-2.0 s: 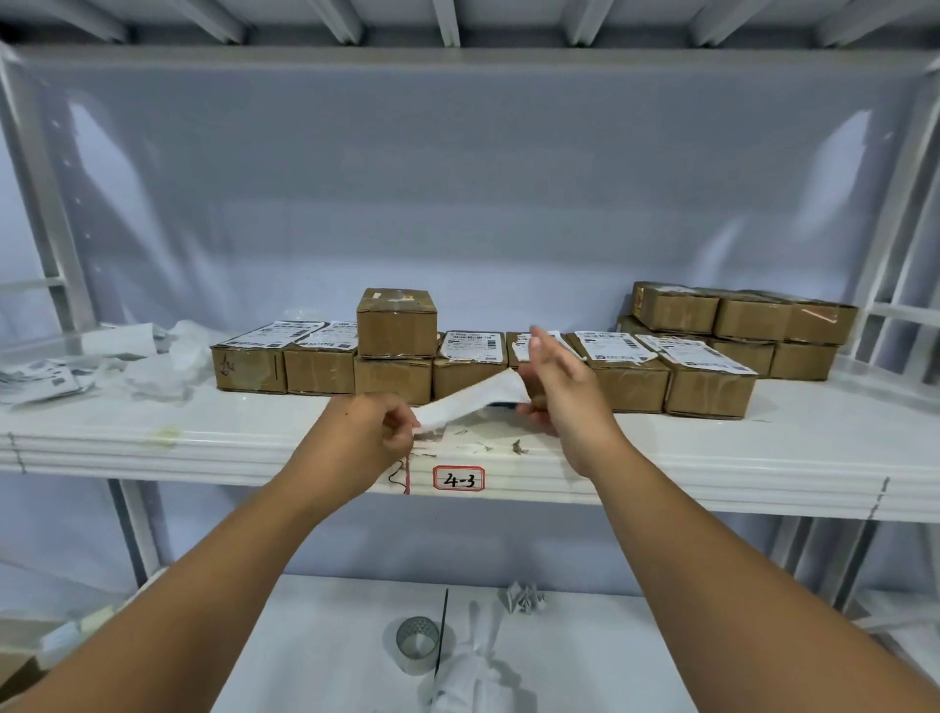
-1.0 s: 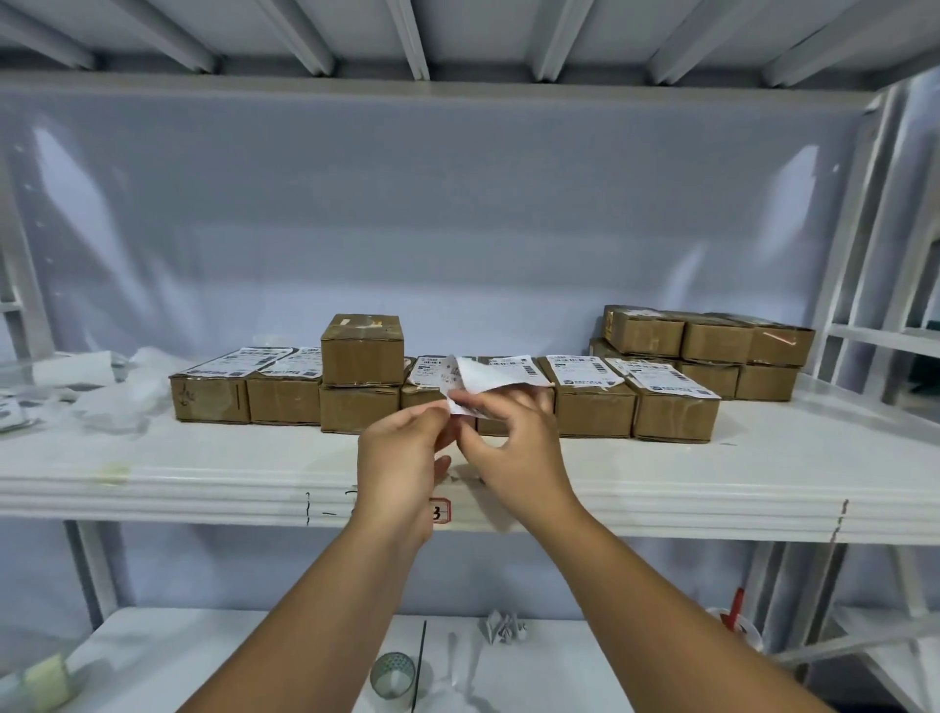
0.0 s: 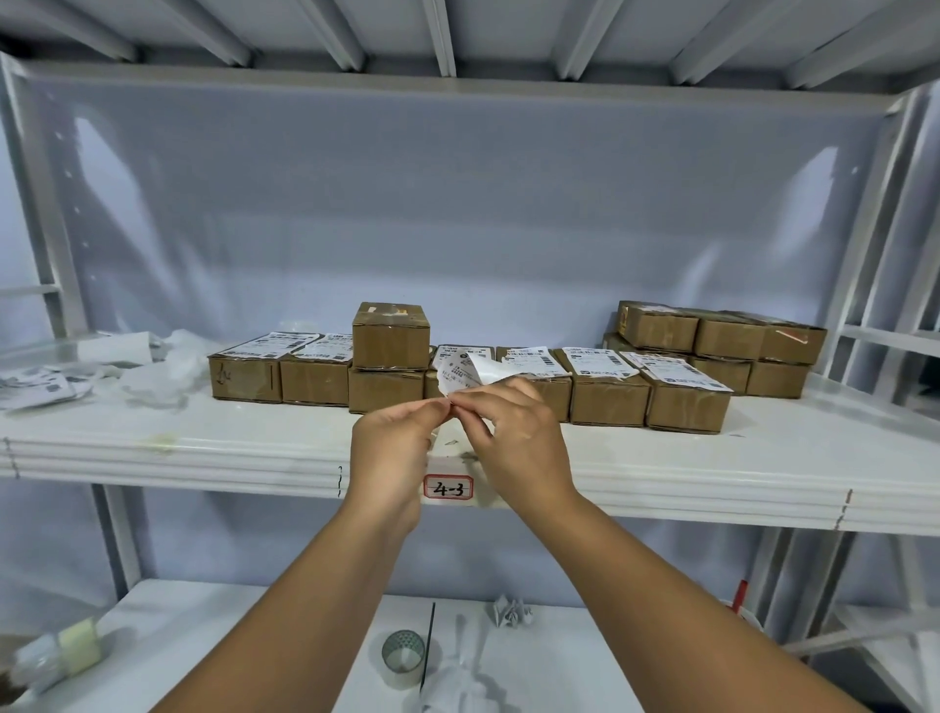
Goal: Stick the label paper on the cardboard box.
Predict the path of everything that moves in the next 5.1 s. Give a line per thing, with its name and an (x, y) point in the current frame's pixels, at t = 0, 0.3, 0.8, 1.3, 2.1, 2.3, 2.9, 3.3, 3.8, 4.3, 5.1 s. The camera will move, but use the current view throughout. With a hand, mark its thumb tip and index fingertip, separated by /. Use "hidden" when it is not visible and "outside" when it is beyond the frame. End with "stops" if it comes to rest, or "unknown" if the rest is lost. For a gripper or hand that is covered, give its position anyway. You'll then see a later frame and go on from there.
white shipping label: (473, 373) (473, 377) (471, 387) (455, 393) (461, 389) (456, 390) (442, 404) (451, 420) (454, 417) (449, 405) (453, 399)
left hand: (445, 396)/(459, 393) (442, 404)/(456, 400) (441, 417)/(456, 418) (446, 420)/(452, 430) (440, 417)/(450, 427) (438, 422)/(446, 432) (426, 409)/(435, 416) (436, 409)/(443, 423) (430, 401)/(435, 412) (439, 384)/(437, 415) (401, 384)/(400, 413)
right hand: (455, 397)/(447, 395) (456, 402)/(448, 400) (450, 411)/(442, 407) (453, 416)/(441, 424) (448, 413)/(435, 421) (449, 417)/(439, 424) (448, 392)/(439, 409) (443, 386)/(450, 423) (452, 375)/(440, 396) (443, 372)/(429, 400) (490, 361)/(476, 369)

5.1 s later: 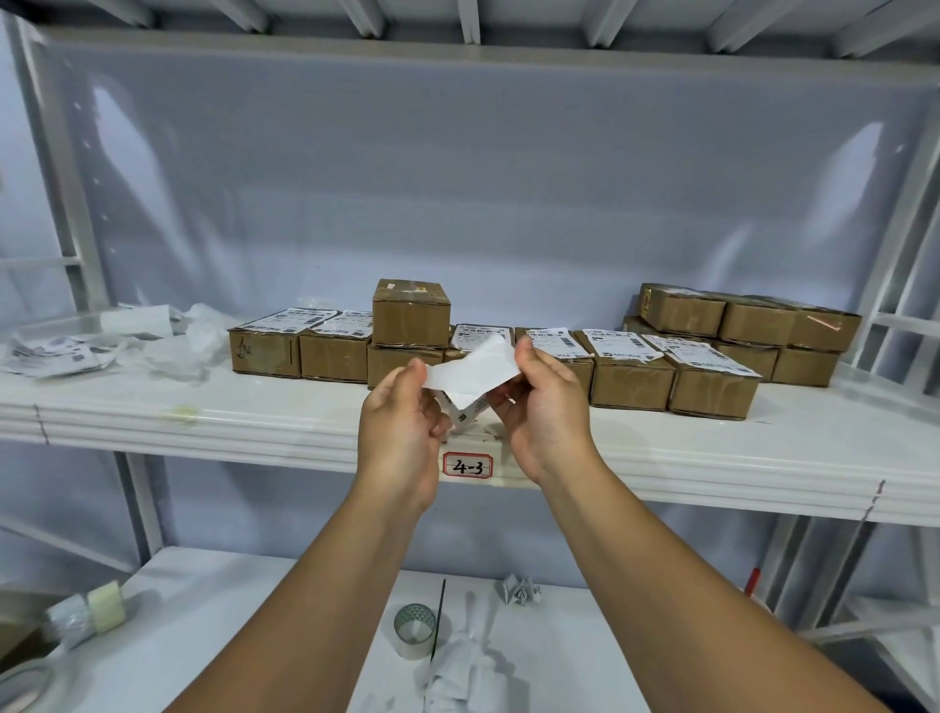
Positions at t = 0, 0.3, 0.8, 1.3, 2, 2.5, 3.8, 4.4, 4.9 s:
white shipping label: (476, 376) (473, 385) (430, 354) (260, 280) (249, 313) (278, 316) (333, 268) (408, 204) (411, 250)
translucent label backing paper: (441, 378) (415, 371) (358, 399) (248, 357) hidden hidden hidden hidden hidden
left hand: (423, 359)/(424, 389) (385, 357)/(388, 382) (351, 373)/(350, 388) (220, 356)/(246, 340) (201, 359)/(205, 366) (212, 337)/(193, 301) (314, 266)/(317, 265) (378, 227)/(343, 196) (396, 263)/(402, 240)
right hand: (513, 339)/(500, 346) (522, 330)/(505, 337) (472, 309)/(468, 301) (290, 285)/(290, 284) (253, 338)/(266, 320) (265, 330)/(275, 314) (313, 326)/(341, 318) (424, 255)/(412, 239) (426, 269)/(410, 255)

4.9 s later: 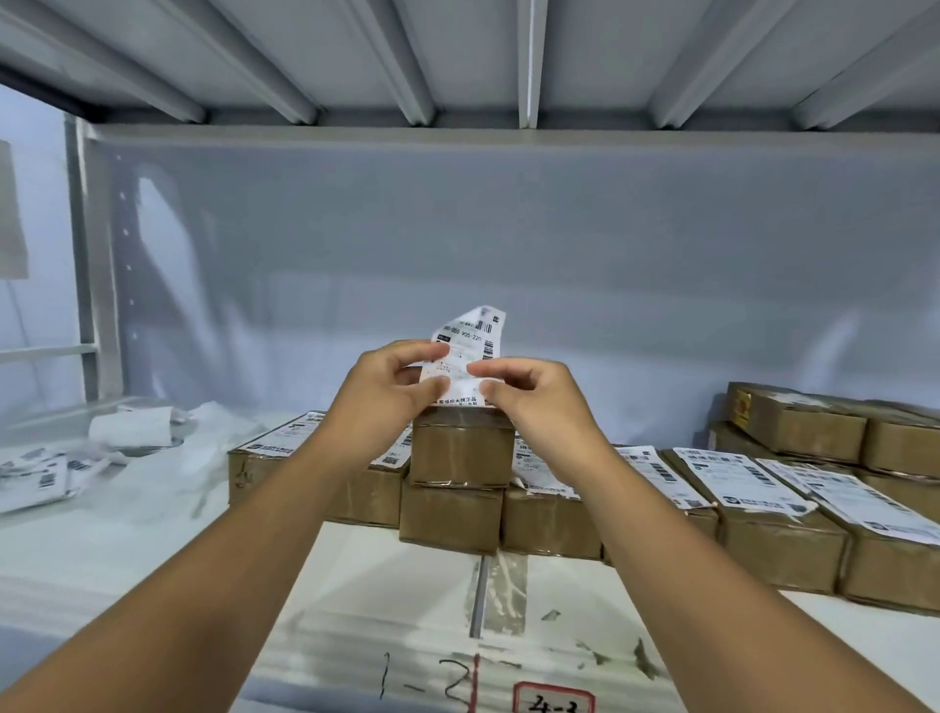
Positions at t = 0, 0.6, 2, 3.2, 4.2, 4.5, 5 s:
white shipping label: (464, 357) (459, 364) (465, 377) (459, 408) (456, 405) (454, 404) (423, 391)
small brown cardboard box: (461, 445) (461, 445) (461, 445) (461, 445) (454, 443) (456, 437) (465, 391)
left hand: (444, 373)/(452, 344) (429, 397)/(445, 347) (434, 404)/(449, 364) (449, 402)/(472, 400) (434, 430)/(429, 405) (296, 424)/(286, 425) (299, 429)/(298, 424)
right hand: (482, 381)/(463, 365) (477, 403)/(465, 379) (491, 405)/(463, 398) (493, 404)/(467, 407) (462, 413)/(468, 394) (437, 443)/(461, 395) (461, 374)/(491, 382)

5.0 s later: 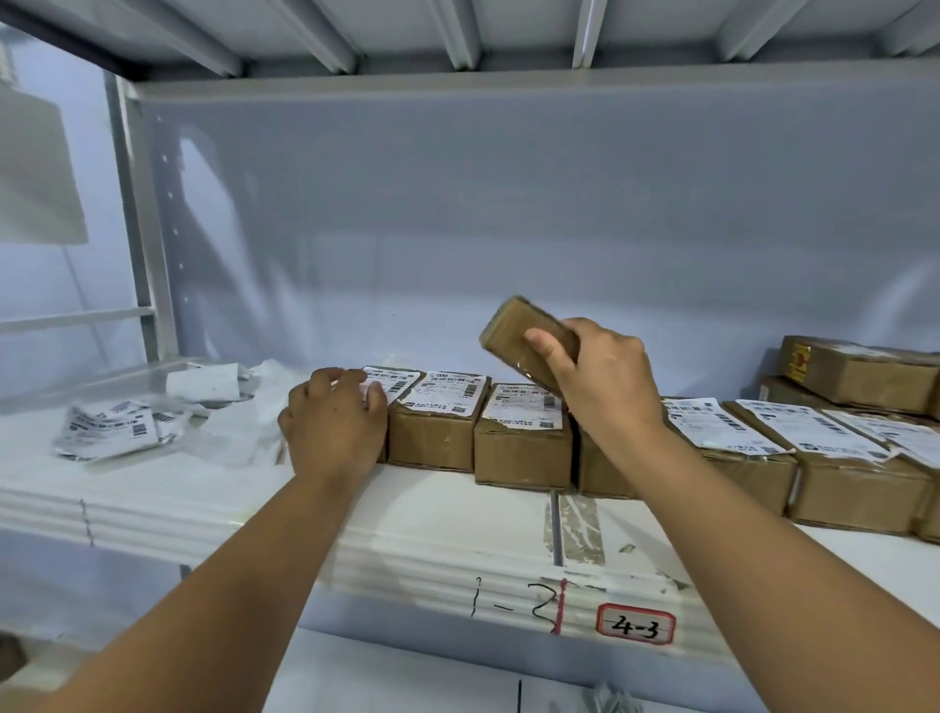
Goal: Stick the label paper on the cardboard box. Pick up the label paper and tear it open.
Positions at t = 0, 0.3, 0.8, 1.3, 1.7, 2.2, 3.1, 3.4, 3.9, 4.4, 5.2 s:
white shipping label: (484, 345) (467, 337) (380, 319) (364, 340) (374, 337) stops
small brown cardboard box: (529, 343) (493, 322) (381, 347) (362, 363) (378, 365) (369, 365) stops
white shipping label: hidden hidden hidden hidden hidden (133, 427) (132, 419) (137, 404) (157, 335) (219, 324) (680, 336)
left hand: (368, 381)/(363, 377) (436, 395)/(433, 394) (314, 398)/(296, 374) (307, 356)/(318, 365) (342, 352)/(291, 319) (102, 470)/(99, 434) (127, 440)/(74, 430) (92, 420)/(93, 430) (121, 379)/(134, 361) (157, 375)/(191, 340) (646, 390)/(662, 376)
right hand: (531, 324)/(555, 333) (506, 298)/(526, 336) (359, 336)/(403, 327) (340, 368)/(368, 344) (391, 387)/(397, 335) (257, 483)/(216, 466) (179, 491)/(198, 468) (177, 492)/(196, 470) (177, 493)/(200, 412) (196, 390)/(203, 427) (747, 374)/(728, 401)

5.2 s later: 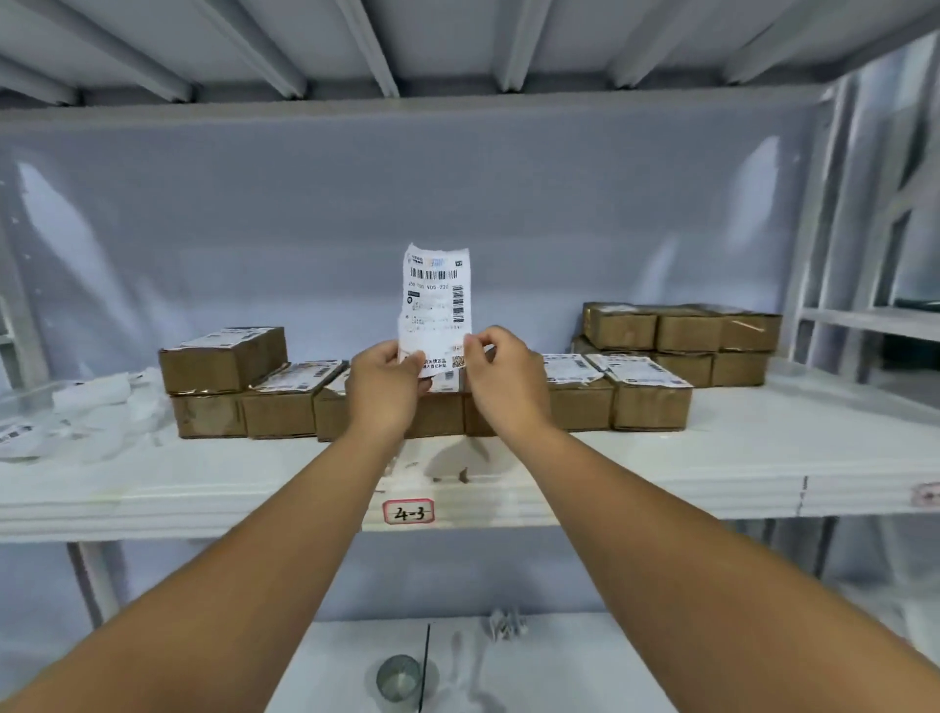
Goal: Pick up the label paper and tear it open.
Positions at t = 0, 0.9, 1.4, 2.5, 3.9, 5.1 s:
white shipping label: (436, 310) (486, 322) (492, 324) (246, 312) (416, 352) (416, 350)
small brown cardboard box with torn label residue: (618, 326) (610, 327) (596, 323) (332, 342) (302, 356) (302, 356)
left hand: (415, 351)/(426, 340) (458, 342)/(456, 348) (462, 339)/(460, 339) (237, 351)/(235, 345) (387, 391)/(390, 388) (387, 402)/(395, 396)
right hand: (469, 331)/(466, 351) (578, 326)/(599, 303) (580, 316)/(605, 302) (298, 331)/(332, 311) (436, 368)/(431, 362) (401, 400)/(409, 360)

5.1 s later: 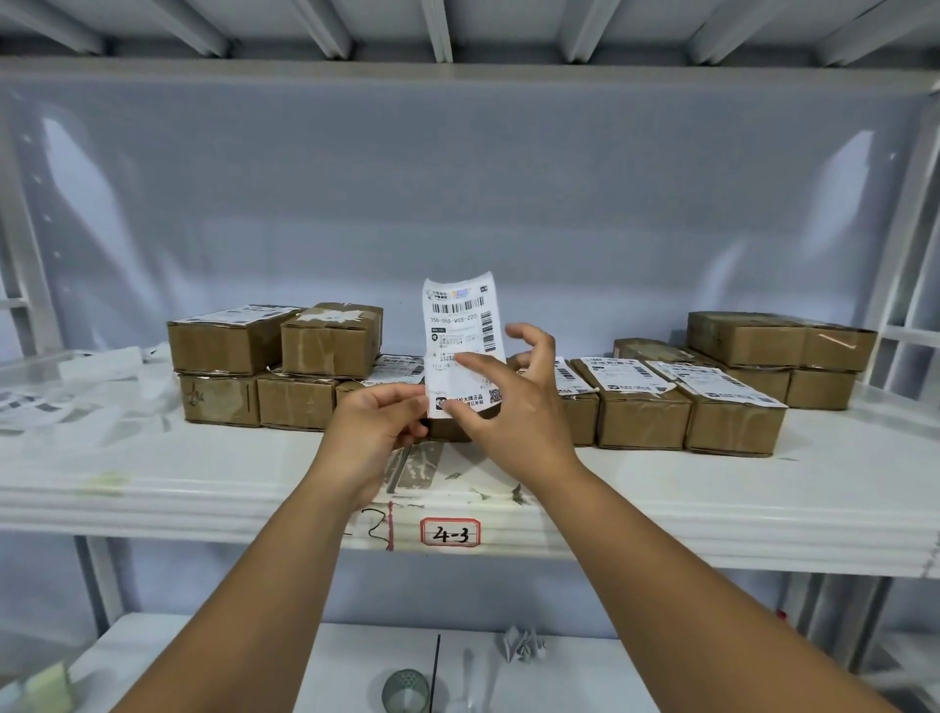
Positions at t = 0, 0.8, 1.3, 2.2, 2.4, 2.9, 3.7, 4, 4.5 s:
white shipping label: (463, 343) (460, 359) (447, 367) (452, 353) (454, 353) (452, 361) (444, 372) stops
left hand: (426, 401)/(436, 394) (431, 409)/(442, 394) (440, 412)/(453, 403) (434, 409)/(444, 383) (435, 404)/(443, 383) (435, 407)/(439, 392) (433, 405)/(406, 351) (428, 401)/(420, 360) (433, 413)/(423, 365)
right hand: (444, 399)/(455, 353) (452, 391)/(445, 380) (445, 399)/(441, 380) (443, 403)/(437, 366) (444, 402)/(436, 365) (442, 405)/(433, 368) (441, 409)/(443, 403) stops

